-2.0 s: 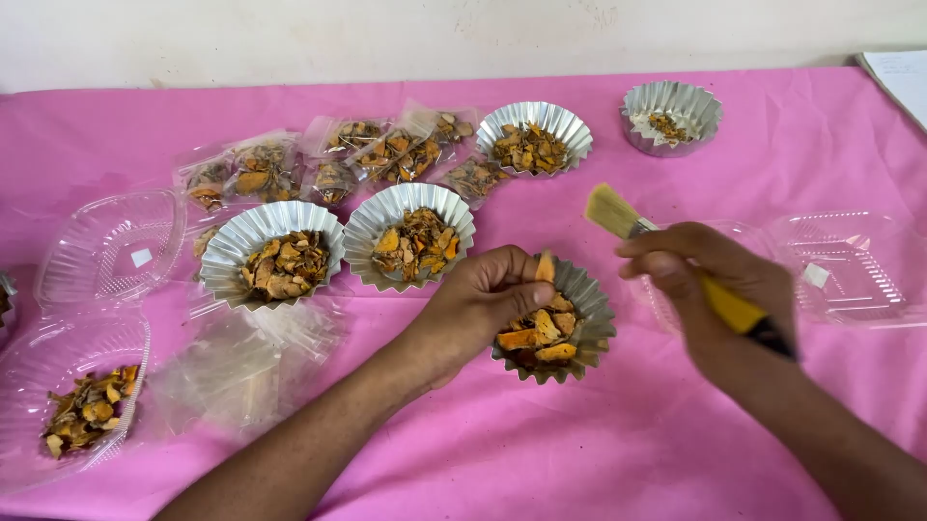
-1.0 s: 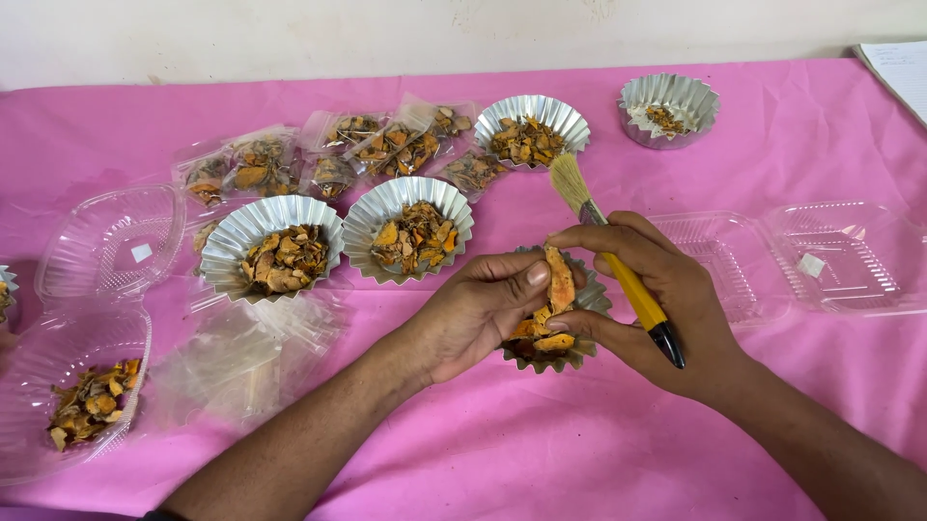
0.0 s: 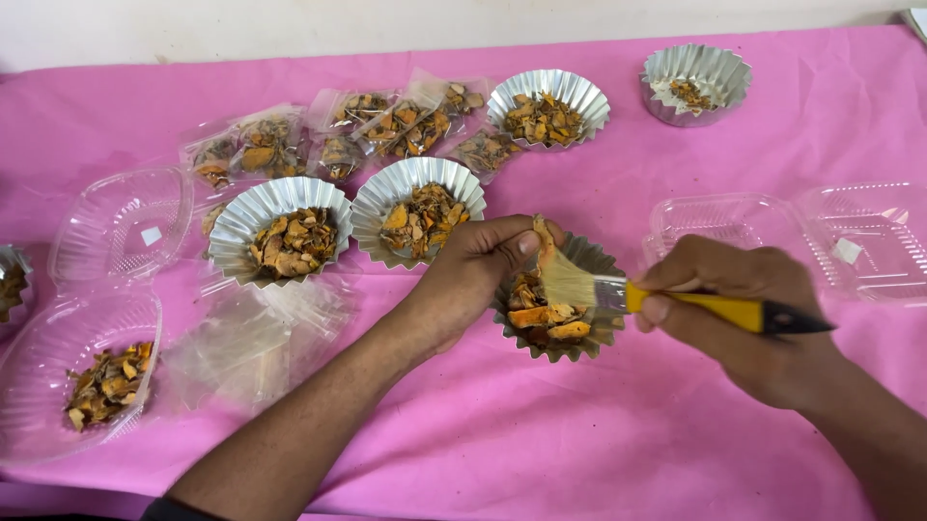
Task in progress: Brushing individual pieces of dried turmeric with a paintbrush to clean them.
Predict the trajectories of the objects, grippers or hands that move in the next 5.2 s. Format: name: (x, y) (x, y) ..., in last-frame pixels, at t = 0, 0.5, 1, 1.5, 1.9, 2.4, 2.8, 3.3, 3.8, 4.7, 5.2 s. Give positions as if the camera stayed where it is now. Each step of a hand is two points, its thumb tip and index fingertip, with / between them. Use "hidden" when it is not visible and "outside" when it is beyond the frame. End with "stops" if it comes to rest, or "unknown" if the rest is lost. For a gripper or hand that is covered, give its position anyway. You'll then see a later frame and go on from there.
yellow-handled paintbrush: (678, 301) (672, 294) (694, 273) (645, 243) (800, 180) (668, 263) (717, 245) (619, 243) (654, 251) (656, 291) (684, 273)
long curved turmeric piece: (546, 243) (549, 264) (553, 258) (574, 267) (727, 238) (768, 267) stops
pointed orange turmeric slice: (529, 316) (529, 316) (529, 316) (529, 316) (529, 316) (536, 287) (541, 264) (568, 262) (544, 270) (531, 269) (534, 269)
left hand: (540, 236)/(565, 244) (546, 243)/(563, 264) (544, 243)/(565, 264) (572, 258)/(595, 279) (546, 288)/(528, 308) (520, 323)/(514, 337) (544, 285)/(518, 288) (585, 291)/(556, 305) (540, 255)/(567, 253) (533, 242)/(555, 248) (532, 241)/(557, 241)
right hand: (649, 303)/(640, 294) (648, 291)/(637, 291) (675, 272)/(677, 251) (584, 283)/(581, 219) (735, 198)/(744, 211) (638, 279)/(611, 262) (690, 235)/(655, 228) (563, 311)/(570, 217) (625, 264)/(601, 197) (626, 291)/(619, 281) (664, 274)/(660, 250)

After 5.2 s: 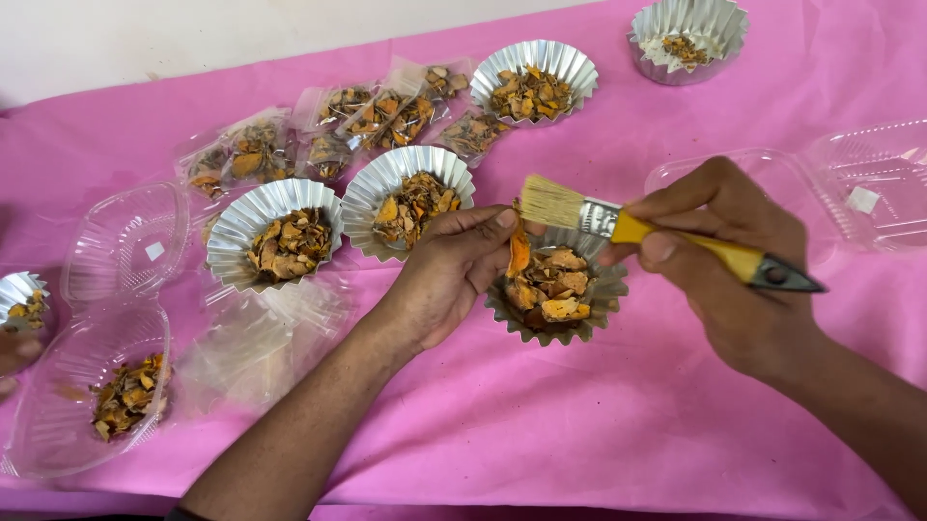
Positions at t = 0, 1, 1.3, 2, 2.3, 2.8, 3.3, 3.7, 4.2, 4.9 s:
yellow-handled paintbrush: (666, 239) (587, 219) (596, 212) (608, 215) (659, 213) (704, 220) (672, 269) (708, 247) (663, 273) (637, 202)
pointed orange turmeric slice: (519, 249) (532, 263) (538, 260) (547, 257) (537, 248) (543, 248) (525, 226) (517, 235) (522, 224) (570, 255)
left hand: (513, 221)/(539, 218) (539, 218)/(513, 259) (534, 223)/(559, 253) (536, 239)/(551, 266) (527, 234)/(549, 268) (533, 232)/(557, 254) (515, 222)/(499, 251) (512, 225)/(524, 247) (514, 226)/(514, 248) (562, 244)/(550, 282)
right hand: (646, 242)/(640, 217) (542, 307)/(538, 206) (548, 299)/(543, 212) (550, 307)/(549, 206) (624, 241)/(611, 172) (693, 243)/(674, 194) (661, 294)/(621, 261) (699, 259)/(674, 219) (646, 283)/(616, 271) (555, 296)/(548, 190)

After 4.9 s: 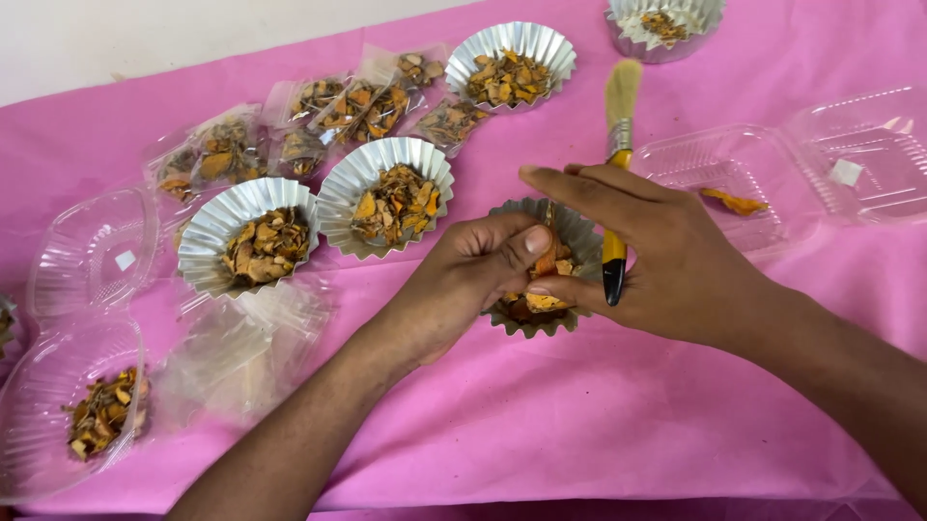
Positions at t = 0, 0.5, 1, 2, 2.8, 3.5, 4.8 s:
yellow-handled paintbrush: (618, 188) (772, 111) (652, 225) (586, 224) (651, 244) (631, 263) (575, 211)
pointed orange turmeric slice: (547, 246) (718, 248) stops
short yellow turmeric piece: (545, 301) (545, 301) (545, 301) (541, 259) (507, 236) (499, 225) (533, 248)
left hand: (542, 235)/(532, 275) (543, 279)/(524, 305) (522, 289)/(567, 311) (516, 255)/(542, 258) (499, 229)/(528, 206) (497, 220)/(525, 214) (533, 243)/(530, 268)
right hand: (538, 289)/(526, 179) (709, 187)/(701, 155) (651, 201)/(610, 163) (552, 289)/(539, 223) (638, 245)/(614, 219) (613, 276)/(593, 255) (540, 289)/(529, 223)

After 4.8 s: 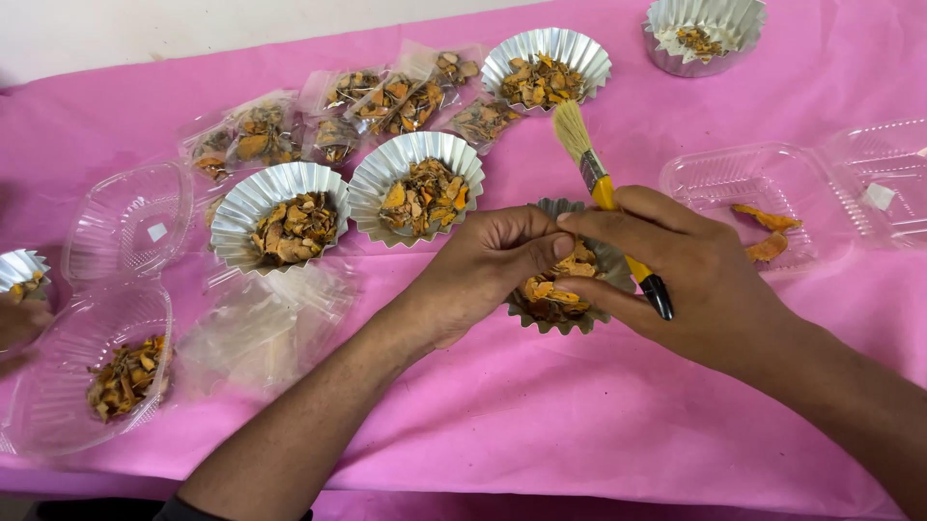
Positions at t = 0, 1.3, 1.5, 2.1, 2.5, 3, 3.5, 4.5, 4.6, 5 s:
yellow-handled paintbrush: (613, 213) (686, 270) (719, 250) (717, 266) (636, 195) (850, 105) (753, 144) (609, 210) stops
short yellow turmeric piece: (569, 246) (550, 222) (554, 225) (545, 212) (571, 242) (788, 146) (749, 232) stops
left hand: (570, 241)/(563, 267) (543, 209)/(540, 232) (548, 212)/(540, 236) (541, 205)/(544, 231) (569, 226)/(581, 248) (547, 268)/(540, 279) (516, 309)/(534, 305) (557, 243)/(549, 268) (556, 236)/(559, 259) (551, 245)/(583, 241)
right hand: (571, 287)/(566, 222) (669, 274)/(652, 254) (706, 245)/(685, 229) (705, 257)/(675, 264) (594, 268)/(589, 211) (771, 166)/(787, 139) (713, 198)/(694, 155) (571, 272)/(563, 207) (571, 273)/(566, 206) (568, 282)/(554, 208)

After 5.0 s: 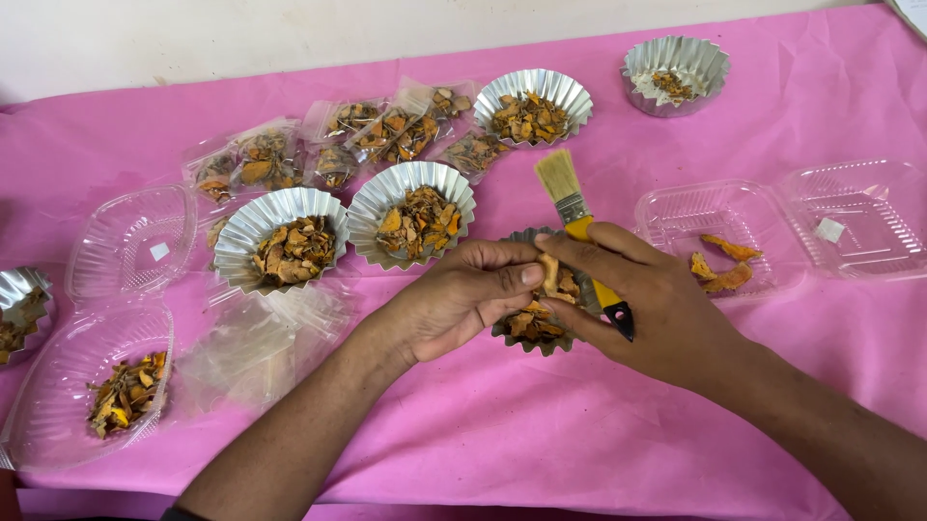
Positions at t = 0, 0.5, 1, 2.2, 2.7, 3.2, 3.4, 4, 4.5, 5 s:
yellow-handled paintbrush: (587, 243) (586, 245) (587, 246) (670, 299) (642, 307) (675, 260) (601, 245) (586, 241) (589, 249) (648, 294)
pale bent turmeric piece: (550, 275) (549, 275) (551, 281) (528, 244) (533, 243) (526, 240) (551, 255) (553, 269) (555, 271) (530, 249)
left hand: (537, 272)/(566, 268) (551, 273)/(548, 297) (550, 277)/(531, 306) (521, 244)/(545, 246) (525, 244)/(539, 264) (522, 239)/(533, 255) (550, 259)/(547, 272) (557, 252)/(565, 278) (536, 257)/(573, 271) (521, 240)/(545, 254)
right hand: (552, 305)/(539, 239) (556, 313)/(543, 241) (552, 314)/(543, 239) (670, 321)/(631, 294) (638, 331)/(610, 314) (660, 272)/(640, 266) (563, 295)/(557, 245) (541, 289)/(549, 234) (544, 305)/(547, 238) (633, 294)/(610, 282)

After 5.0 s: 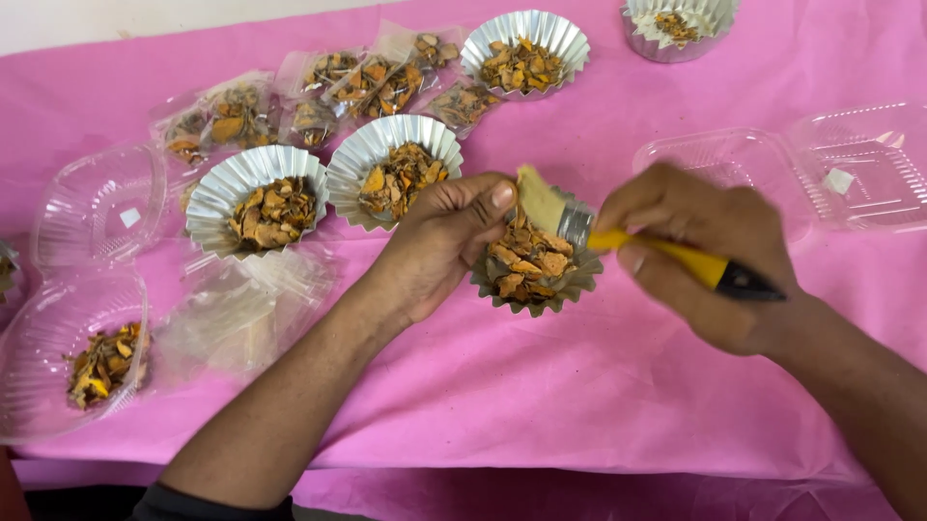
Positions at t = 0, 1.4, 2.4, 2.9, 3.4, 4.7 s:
yellow-handled paintbrush: (645, 247) (613, 196) (638, 191) (595, 204) (607, 198) (616, 286)
pale bent turmeric piece: (517, 203) (565, 229) hidden hidden hidden (676, 197)
flat tan turmeric piece: hidden hidden (536, 234) (539, 226) (531, 235) (519, 199)
left hand: (508, 192)/(534, 208) (557, 224)/(576, 259) (527, 235)/(548, 255) (529, 218)/(564, 224) (525, 228)/(555, 229) (508, 197)/(535, 198)
right hand: (629, 248)/(603, 236) (578, 216)/(565, 209) (597, 235)/(587, 202) (560, 234)/(541, 223) (573, 208)/(553, 188) (608, 290)/(574, 281)

